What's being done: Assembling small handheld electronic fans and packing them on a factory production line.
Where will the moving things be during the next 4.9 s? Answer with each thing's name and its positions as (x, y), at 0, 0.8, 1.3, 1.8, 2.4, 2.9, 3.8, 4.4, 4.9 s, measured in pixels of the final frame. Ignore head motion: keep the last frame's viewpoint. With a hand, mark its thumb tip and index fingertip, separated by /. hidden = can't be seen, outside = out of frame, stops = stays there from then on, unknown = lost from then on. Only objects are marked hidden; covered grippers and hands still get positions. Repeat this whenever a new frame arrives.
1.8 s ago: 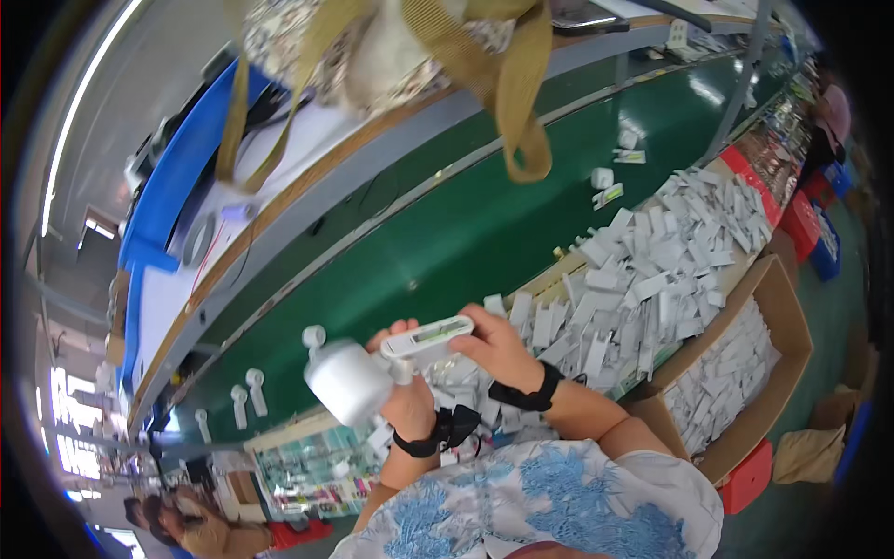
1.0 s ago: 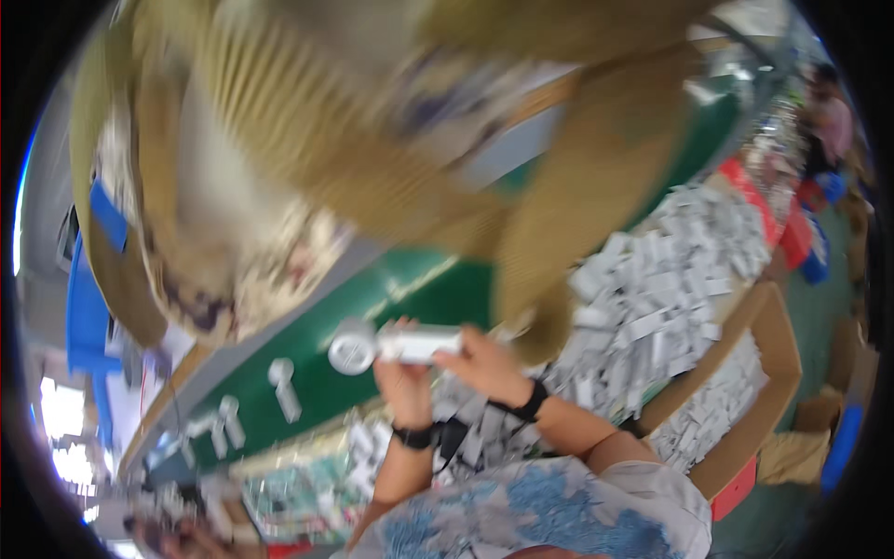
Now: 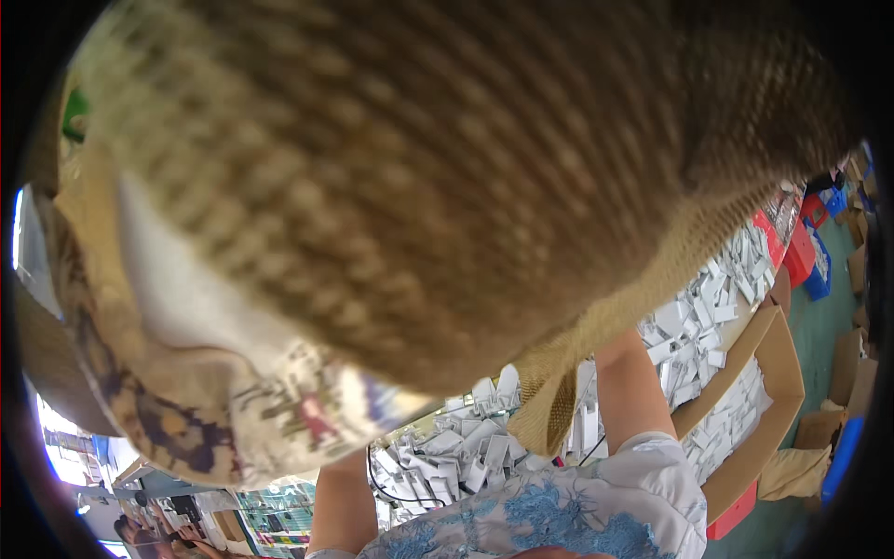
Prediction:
white handheld fan: hidden (443, 474) (455, 527) (474, 536) (474, 538) (478, 546) outside outside (397, 544)
left hand: (351, 365)/(344, 359) (430, 473)/(435, 453) (423, 517)/(448, 508) (445, 522)/(456, 511) (463, 539)/(468, 525) (459, 543)/(455, 528) (476, 544)/(467, 529) (467, 550)/(465, 540) (408, 502)/(420, 492)
right hand: (576, 257)/(581, 251) (483, 461)/(472, 433) (504, 472)/(468, 493) (532, 505)/(494, 519) (530, 504)/(495, 518) (520, 511)/(503, 469) (517, 551)/(476, 533) (498, 546)/(469, 513) (511, 433)/(493, 420)

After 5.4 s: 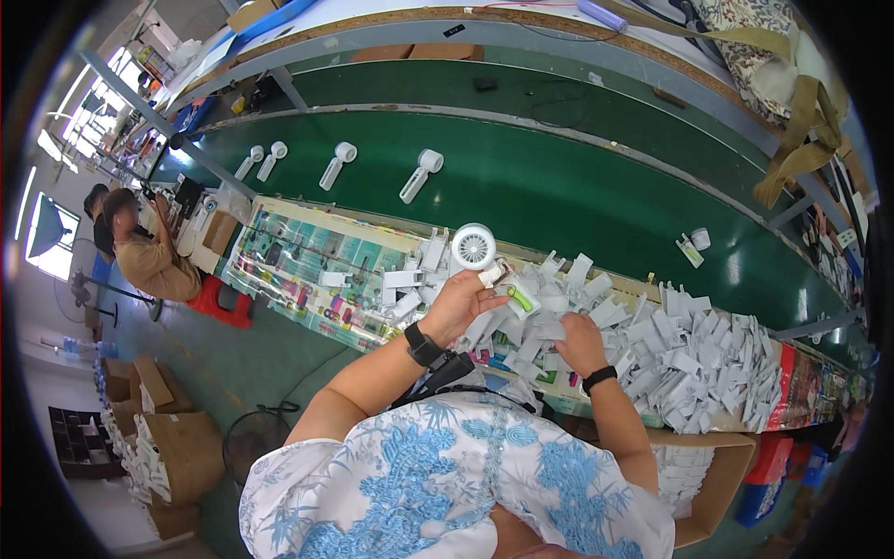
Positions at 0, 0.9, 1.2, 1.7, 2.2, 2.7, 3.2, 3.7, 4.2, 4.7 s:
white handheld fan: (490, 270) (508, 266) (498, 243) (548, 210) (473, 193) (455, 184) stops
white handheld fan: (694, 247) (694, 247) (694, 247) (694, 247) (636, 235) (573, 225) (512, 309) (509, 346) (543, 356) (537, 369)
white plastic handle cover: (548, 330) (537, 293) (531, 270) (551, 239) hidden hidden hidden hidden hidden hidden
left hand: (488, 272)/(501, 266) (518, 280)/(525, 265) (508, 252)/(508, 230) (543, 217)/(546, 217) (473, 202)/(461, 184) (545, 226)/(561, 234) (520, 294)/(536, 290) (516, 306)/(539, 313) (511, 364)/(513, 353) (507, 362)/(520, 350)
right hand: (559, 341)/(564, 321) (527, 303)/(542, 262) (542, 292)/(540, 282) (569, 256)/(565, 268) (665, 239)/(659, 253) (573, 270)/(567, 277) (508, 356)/(512, 353) (537, 374)/(567, 325) (567, 379)/(576, 345) (550, 397)/(557, 359)

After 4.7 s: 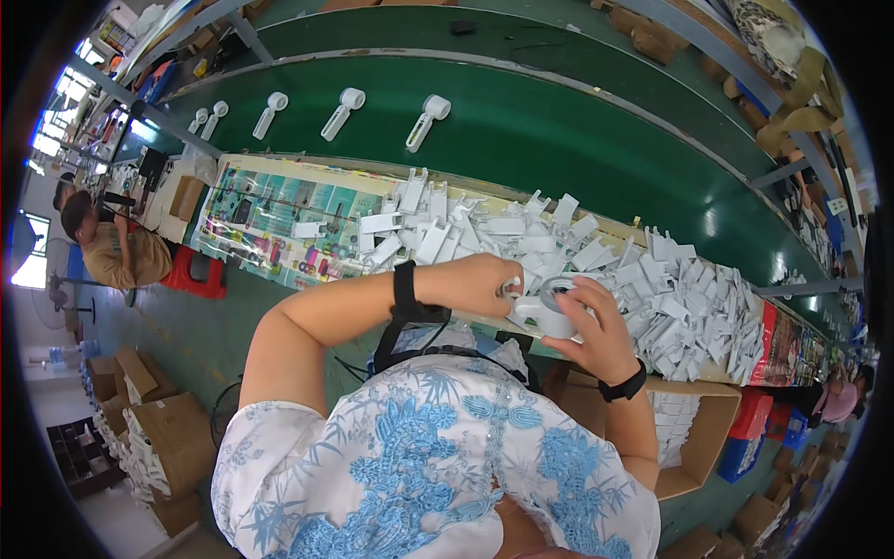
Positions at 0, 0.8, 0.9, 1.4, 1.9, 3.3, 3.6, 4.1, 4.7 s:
white handheld fan: (545, 307) (530, 316) (526, 313) (503, 242) (489, 211) (544, 167) (479, 137) (469, 117) (469, 131)
white plastic handle cover: hidden hidden hidden (555, 305) (590, 246) (582, 195) (471, 156) (469, 128) (496, 143)
left hand: (503, 303)/(515, 290) (492, 328)/(497, 311) (491, 328)/(494, 312) (499, 249)/(510, 249) (488, 216)/(501, 209) (540, 176)/(542, 160) (472, 143)/(467, 138) (458, 141)/(460, 124) (538, 347)/(553, 344)
right hand: (551, 340)/(559, 299) (528, 343)/(539, 285) (522, 341)/(537, 283) (573, 286)/(571, 271) (603, 262)/(607, 253) (569, 221)/(565, 234) (529, 275)/(535, 265) (525, 317)/(533, 307) (633, 489)/(631, 483)

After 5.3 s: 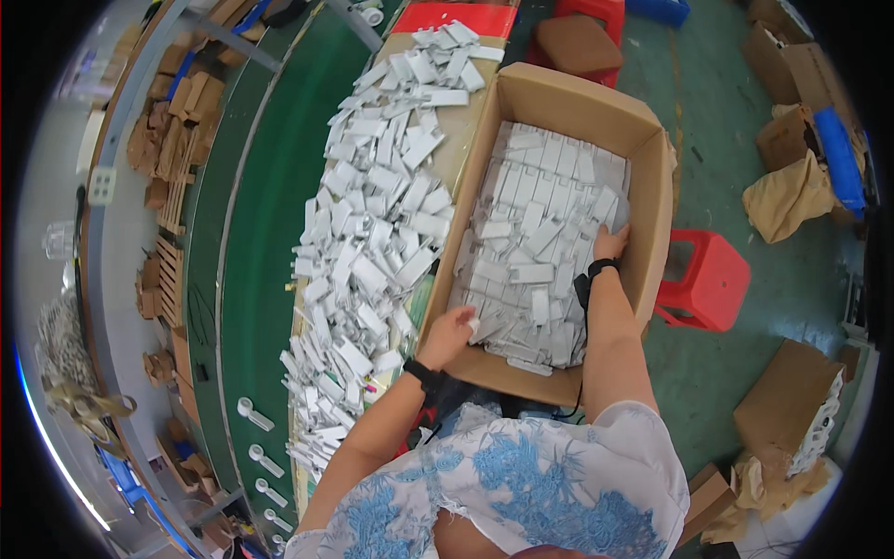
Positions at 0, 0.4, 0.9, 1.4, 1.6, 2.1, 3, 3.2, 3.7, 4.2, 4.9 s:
thin white packing sheet: (538, 259) (546, 253) (540, 246) (554, 248) (530, 295) (518, 328) (512, 321) (500, 328) (481, 328) (486, 330) (418, 362)
thin white packing sheet: hidden hidden hidden hidden hidden hidden hidden hidden (549, 221) (551, 185) (533, 308)
left hand: (473, 325)/(472, 312) (474, 329)/(478, 323) (474, 319)/(477, 316) (466, 299)/(471, 299) (463, 295)/(469, 296) (462, 302)/(466, 290) (479, 347)/(483, 325) (456, 354)/(459, 336) (460, 355)/(458, 339) (460, 351)/(462, 337) (489, 355)/(497, 316)
right hand: (601, 222)/(625, 223) (603, 223)/(612, 221) (590, 194)/(593, 189) (538, 299)/(526, 286) (532, 363)/(518, 353) (638, 377)/(632, 366) (559, 269)/(540, 256) (597, 183)/(609, 176) (612, 184)/(613, 185) (576, 225)/(576, 216) (565, 381)/(559, 365)

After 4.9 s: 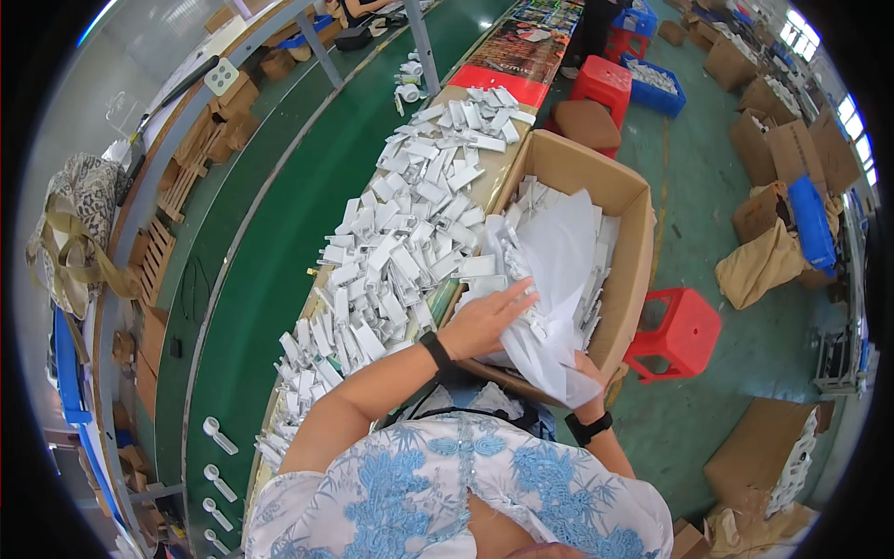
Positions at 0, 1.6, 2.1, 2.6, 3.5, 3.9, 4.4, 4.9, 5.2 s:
thin white packing sheet: (482, 293) (484, 368) (516, 275) (522, 317) outside outside outside hidden hidden
thin white packing sheet: (552, 293) (614, 202) (560, 245) (639, 332) outside outside outside hidden hidden
left hand: (514, 331)/(531, 286) (493, 310)/(503, 289) (501, 262)/(497, 227) (505, 391)/(536, 364) outside outside outside (725, 541)/(728, 531) (707, 543)/(707, 534)
right hand: (571, 365)/(566, 352) (714, 245)/(708, 218) (584, 320)/(589, 267) (548, 412)/(607, 352) outside outside outside outside (740, 527)/(738, 528)

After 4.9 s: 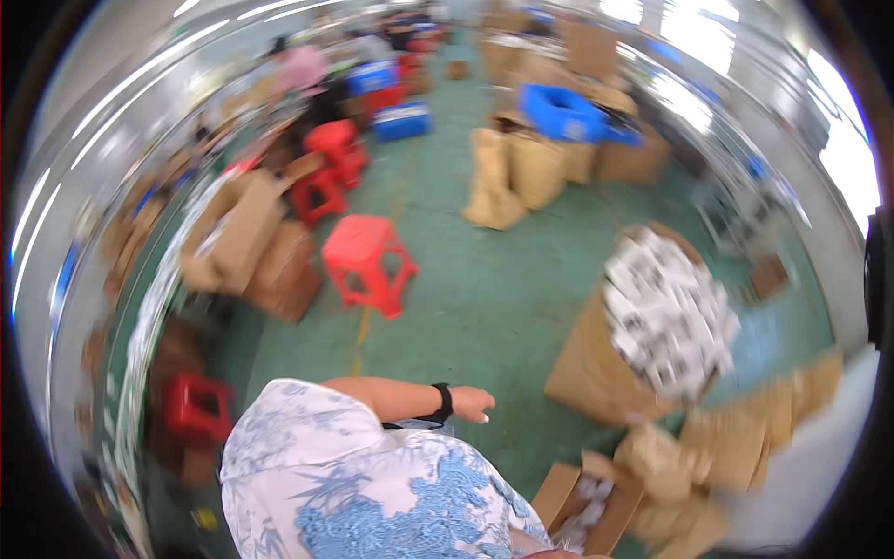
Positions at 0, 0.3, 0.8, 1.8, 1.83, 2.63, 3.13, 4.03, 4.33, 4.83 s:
left hand: (483, 421)/(489, 407) (445, 430)/(447, 418) (349, 437)/(347, 436) (238, 391)/(241, 394) (235, 389)/(239, 392) (186, 258)/(190, 259) (207, 256)/(205, 266) (219, 248)/(217, 253) (221, 250)/(222, 256) (222, 253)/(225, 255)
right hand: (607, 514)/(592, 503) (615, 425)/(604, 426) (475, 418)/(470, 407) (221, 268)/(223, 267) (214, 262)/(216, 260) (218, 229)/(233, 231) (251, 253)/(263, 257) (242, 249)/(248, 266) (232, 244)/(234, 259) (233, 249)/(232, 259)

